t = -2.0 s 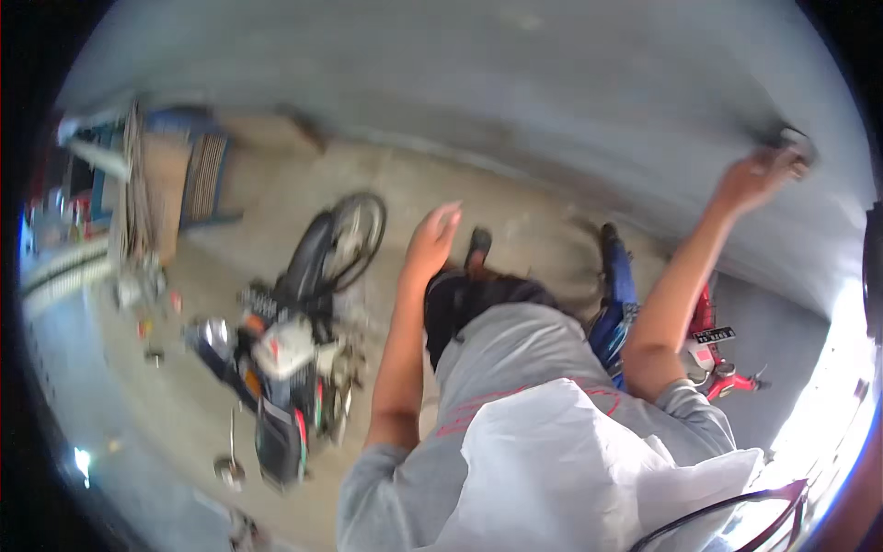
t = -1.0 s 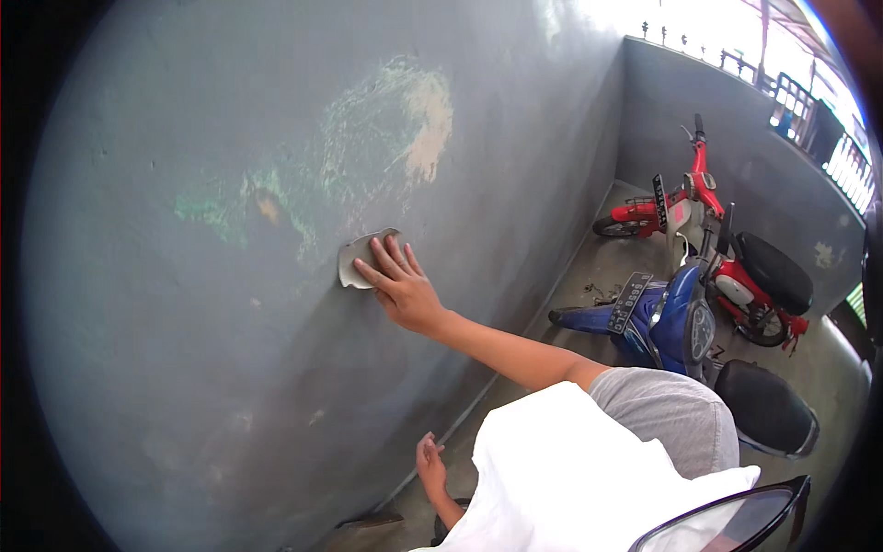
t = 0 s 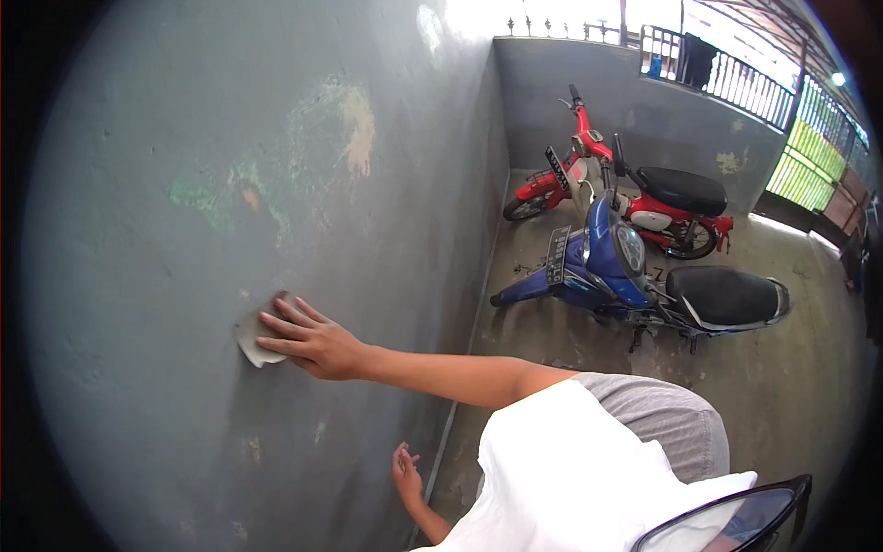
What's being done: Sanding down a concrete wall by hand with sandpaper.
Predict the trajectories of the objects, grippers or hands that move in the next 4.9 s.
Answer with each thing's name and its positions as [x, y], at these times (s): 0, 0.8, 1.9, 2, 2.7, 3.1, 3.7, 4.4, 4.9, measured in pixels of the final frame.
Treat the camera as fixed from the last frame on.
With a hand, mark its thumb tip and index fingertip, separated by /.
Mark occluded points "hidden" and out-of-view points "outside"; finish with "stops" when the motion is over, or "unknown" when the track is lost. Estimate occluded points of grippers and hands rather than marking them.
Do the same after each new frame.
gray sandpaper sheet: [262, 331] [295, 334] [259, 180] [262, 186] [278, 264] [289, 290] [307, 279] [270, 240] [323, 259]
left hand: [403, 452]/[405, 445] [399, 457]/[399, 449] [405, 467]/[404, 459] [405, 468]/[404, 460] [408, 466]/[408, 457] [402, 467]/[402, 457] [408, 457]/[406, 449] [443, 410]/[439, 406] [452, 414]/[448, 411]
right hand: [293, 354]/[258, 337] [308, 353]/[278, 341] [268, 232]/[255, 194] [269, 235]/[257, 197] [294, 292]/[269, 262] [304, 308]/[275, 282] [322, 296]/[292, 271] [292, 263]/[262, 235] [339, 280]/[315, 254]

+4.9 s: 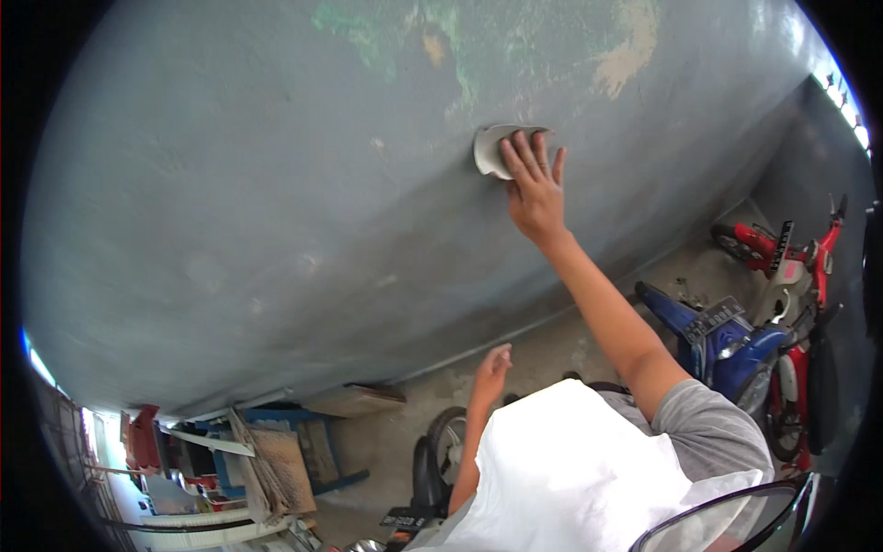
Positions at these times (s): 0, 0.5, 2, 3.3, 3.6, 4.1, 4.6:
gray sandpaper sheet: [508, 149] [513, 154] [363, 145] [350, 155] [384, 194] [380, 206] [363, 184]
left hand: [505, 355]/[508, 347] [514, 343]/[516, 337] [491, 356]/[491, 349] [427, 377]/[433, 370] [420, 378]/[427, 369] [416, 379]/[422, 370] [413, 375]/[420, 365]
right hand: [511, 178]/[501, 140] [515, 185]/[508, 143] [397, 170]/[359, 145] [377, 191]/[344, 162] [399, 214]/[370, 188] [395, 224]/[366, 197] [380, 207]/[350, 178]

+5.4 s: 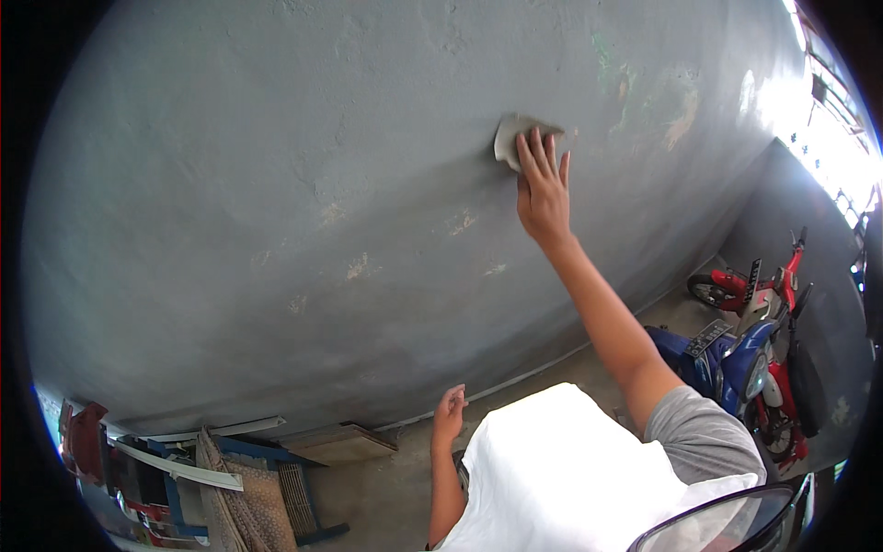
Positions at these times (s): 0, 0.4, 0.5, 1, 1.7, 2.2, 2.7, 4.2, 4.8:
gray sandpaper sheet: [526, 141] [524, 138] [527, 161] [528, 165] [558, 118] [564, 57] [560, 106] [554, 177] [544, 179]
left hand: [460, 393]/[463, 387] [458, 395]/[461, 389] [458, 393]/[460, 387] [457, 394]/[459, 388] [458, 396]/[459, 390] [467, 393]/[466, 386] [515, 369]/[505, 363] [584, 208]/[554, 175] [543, 202]/[550, 184]
right hand: [526, 177]/[520, 142] [526, 174]/[520, 137] [527, 191]/[521, 157] [528, 203]/[523, 170] [555, 145]/[552, 110] [568, 81]/[560, 47] [564, 126]/[554, 94] [580, 213]/[576, 196] [571, 193]/[565, 186]

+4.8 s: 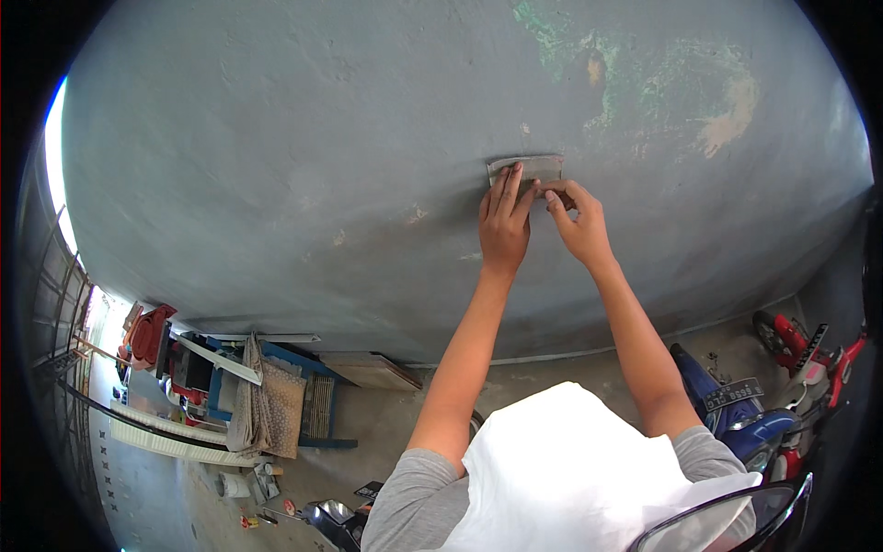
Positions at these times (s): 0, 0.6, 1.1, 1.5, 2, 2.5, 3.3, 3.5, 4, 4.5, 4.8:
gray sandpaper sheet: [526, 175] [371, 178] [358, 169] [295, 122] [288, 122] [297, 173] [314, 241] [294, 243] [291, 230] [276, 230] [314, 252]
left hand: [526, 199]/[534, 181] [391, 203]/[391, 205] [391, 178]/[359, 164] [329, 127]/[294, 113] [320, 124]/[289, 112] unknown
right hand: [551, 196]/[548, 186] [555, 186]/[566, 219] [548, 189]/[565, 217] [551, 191]/[566, 220] [550, 190]/[563, 220] [551, 190]/[566, 221] [553, 190]/[575, 218] [558, 187]/[577, 216] [574, 195]/[585, 230] [577, 190]/[582, 227] [580, 190]/[585, 227]

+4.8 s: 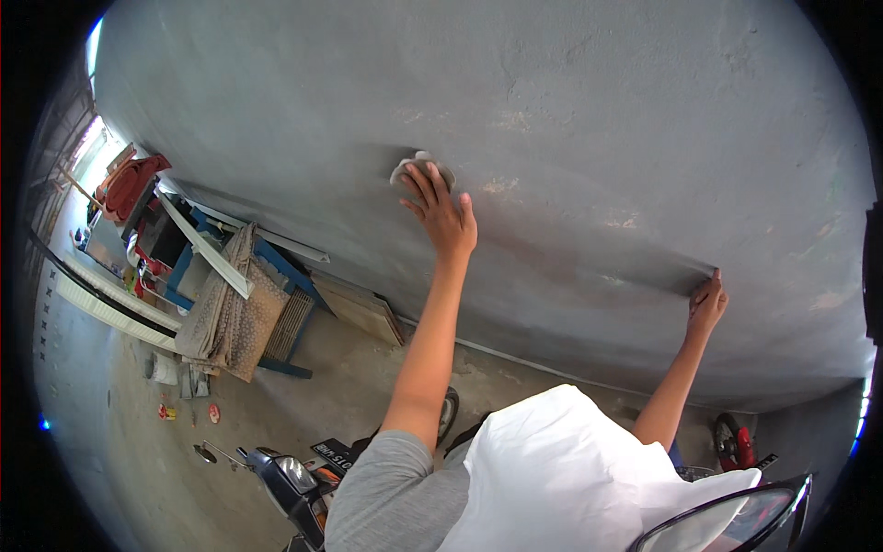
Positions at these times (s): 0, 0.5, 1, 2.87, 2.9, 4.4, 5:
gray sandpaper sheet: [422, 174] [421, 172] [429, 161] [544, 204] [554, 214] [556, 229] [518, 125]
left hand: [467, 192]/[425, 160] [466, 193]/[424, 163] [463, 180]/[435, 150] [583, 232]/[532, 200] [590, 236]/[541, 203] [593, 240]/[542, 212] [551, 146]/[495, 108]

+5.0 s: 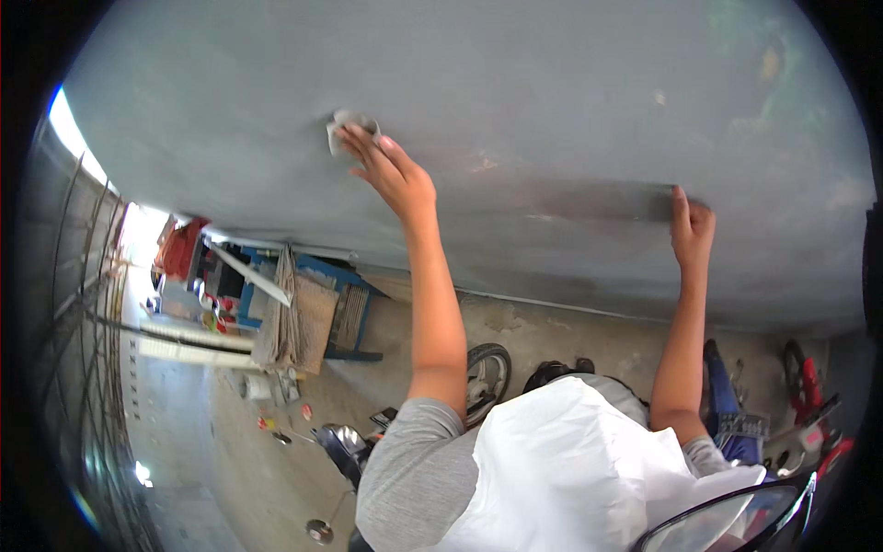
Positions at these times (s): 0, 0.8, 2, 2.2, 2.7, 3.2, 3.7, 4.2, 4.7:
gray sandpaper sheet: [352, 134] [294, 118] [327, 133] [315, 131] [291, 127] [301, 128] [308, 120] [343, 121] [381, 131]
left hand: [378, 137]/[337, 128] [338, 118]/[296, 115] [353, 133]/[318, 123] unknown

